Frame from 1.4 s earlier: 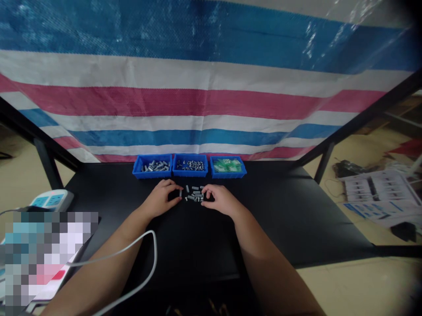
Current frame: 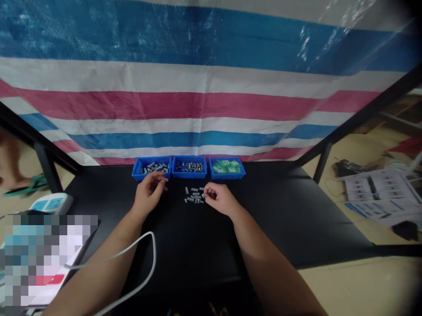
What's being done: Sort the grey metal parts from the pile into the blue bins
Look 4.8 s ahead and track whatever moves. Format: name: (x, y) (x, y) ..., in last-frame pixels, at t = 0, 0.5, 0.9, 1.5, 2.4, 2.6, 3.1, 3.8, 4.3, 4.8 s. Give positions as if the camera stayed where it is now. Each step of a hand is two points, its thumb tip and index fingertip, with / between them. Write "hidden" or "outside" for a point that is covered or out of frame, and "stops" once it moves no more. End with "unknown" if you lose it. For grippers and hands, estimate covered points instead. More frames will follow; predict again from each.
left hand: (165, 181)/(165, 174) (190, 204)/(195, 199) (190, 203)/(194, 199) (183, 191)/(185, 192) (169, 184)/(170, 180) (177, 193)/(189, 187) (180, 195)/(187, 192) (165, 179)/(164, 175) (158, 176)/(154, 167) (182, 202)/(187, 195)
right hand: (206, 197)/(205, 197) (210, 180)/(207, 174) (205, 180)/(202, 168) (205, 199)/(200, 196) (206, 187)/(205, 186) (212, 181)/(211, 175) (202, 183)/(199, 166) (201, 200)/(201, 198) (202, 203)/(199, 200) (203, 189)/(204, 189)

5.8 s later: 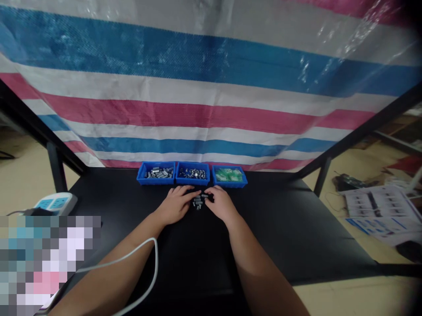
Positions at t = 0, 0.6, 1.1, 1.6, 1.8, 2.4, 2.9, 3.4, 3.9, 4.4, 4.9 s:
left hand: (187, 203)/(200, 193) (174, 184)/(178, 182) (170, 188)/(173, 185) (178, 200)/(184, 200) (179, 200)/(185, 200) (200, 208)/(209, 201) (182, 201)/(188, 194) (172, 194)/(179, 190) (175, 198)/(178, 190) (174, 198)/(174, 195) (177, 195)/(176, 194)
right hand: (208, 199)/(203, 194) (202, 211)/(200, 208) (202, 207)/(199, 204) (213, 190)/(210, 187) (213, 185)/(212, 182) (206, 204)/(205, 207) (199, 210)/(197, 203) (180, 211)/(173, 207) (204, 193)/(198, 192) (205, 188)/(203, 176) (198, 207)/(199, 195)

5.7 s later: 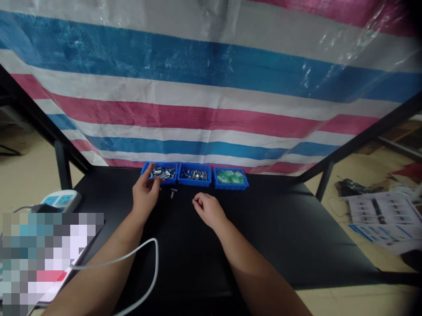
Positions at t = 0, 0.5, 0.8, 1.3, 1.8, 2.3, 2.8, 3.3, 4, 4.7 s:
left hand: (160, 177)/(152, 163) (175, 192)/(179, 185) (176, 197)/(181, 192) (173, 195)/(181, 194) (173, 195)/(179, 194) (177, 194)/(180, 193) (179, 191)/(182, 189) (173, 186)/(172, 181) (173, 191)/(178, 187) (173, 187)/(174, 186)
right hand: (195, 202)/(194, 202) (199, 195)/(200, 195) (213, 186)/(215, 182) (209, 178)/(209, 176) (199, 193)/(201, 192) (212, 185)/(212, 178) (198, 194)/(194, 193) (182, 201)/(180, 196) (191, 200)/(187, 198) (186, 199)/(185, 197)

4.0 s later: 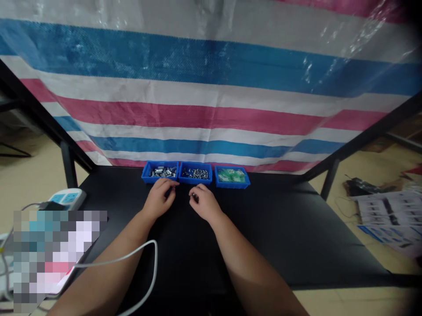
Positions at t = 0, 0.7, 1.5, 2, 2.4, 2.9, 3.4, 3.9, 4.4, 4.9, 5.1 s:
blue plastic bin: (160, 172) (160, 172) (160, 172) (159, 174) (159, 180) (167, 196) (182, 199) (184, 198) (186, 195) (189, 193) (190, 194)
left hand: (174, 189)/(179, 185) (174, 185)/(175, 184) (153, 175)/(146, 170) (148, 178)/(142, 172) (150, 184)/(142, 181) (158, 207)/(147, 205) (171, 211)/(162, 204) (176, 209)/(168, 204) (179, 205)/(170, 199) (195, 231)/(174, 201) (200, 235)/(173, 200)
right hand: (192, 198)/(188, 196) (187, 198)/(186, 196) (187, 199)/(186, 198) (188, 198)/(187, 198) (188, 198)/(188, 196) (180, 206)/(189, 181) (187, 217)/(197, 185) (191, 210)/(198, 188) (202, 190)/(203, 183) (203, 192)/(206, 186) (202, 196)/(207, 188)

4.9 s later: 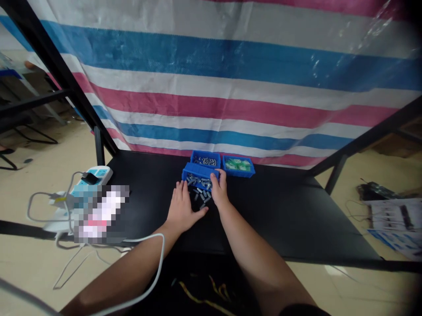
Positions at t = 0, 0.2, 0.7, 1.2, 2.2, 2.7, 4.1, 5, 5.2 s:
blue plastic bin: (200, 176) (200, 176) (201, 181) (220, 174) (256, 192) (279, 203) stops
blue plastic bin: (206, 160) (206, 160) (206, 160) (206, 160) (204, 161) (198, 162) (202, 175) stops
left hand: (204, 207)/(186, 180) (208, 211)/(186, 180) (209, 206)/(188, 182) (209, 209)/(194, 182) (196, 160)/(192, 161) (188, 166)/(180, 167) (189, 190)/(188, 172) stops
right hand: (212, 174)/(215, 171) (211, 177)/(215, 172) (209, 190)/(217, 178) (229, 184)/(237, 177) unknown

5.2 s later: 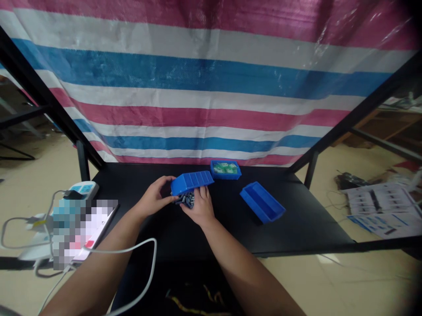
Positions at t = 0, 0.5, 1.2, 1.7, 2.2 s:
blue plastic bin: (262, 202) (262, 202) (262, 202) (262, 199) (252, 196)
blue plastic bin: (192, 183) (186, 181) (180, 176) (186, 167) (186, 168)
left hand: (178, 198)/(176, 180) (173, 195)/(171, 179) (166, 183)/(165, 175) (176, 168)/(172, 169) (177, 178)/(172, 169)
right hand: (183, 204)/(192, 186) (183, 204)/(189, 186) (183, 205)/(187, 189) (244, 207)/(249, 198) (253, 210)/(253, 207)

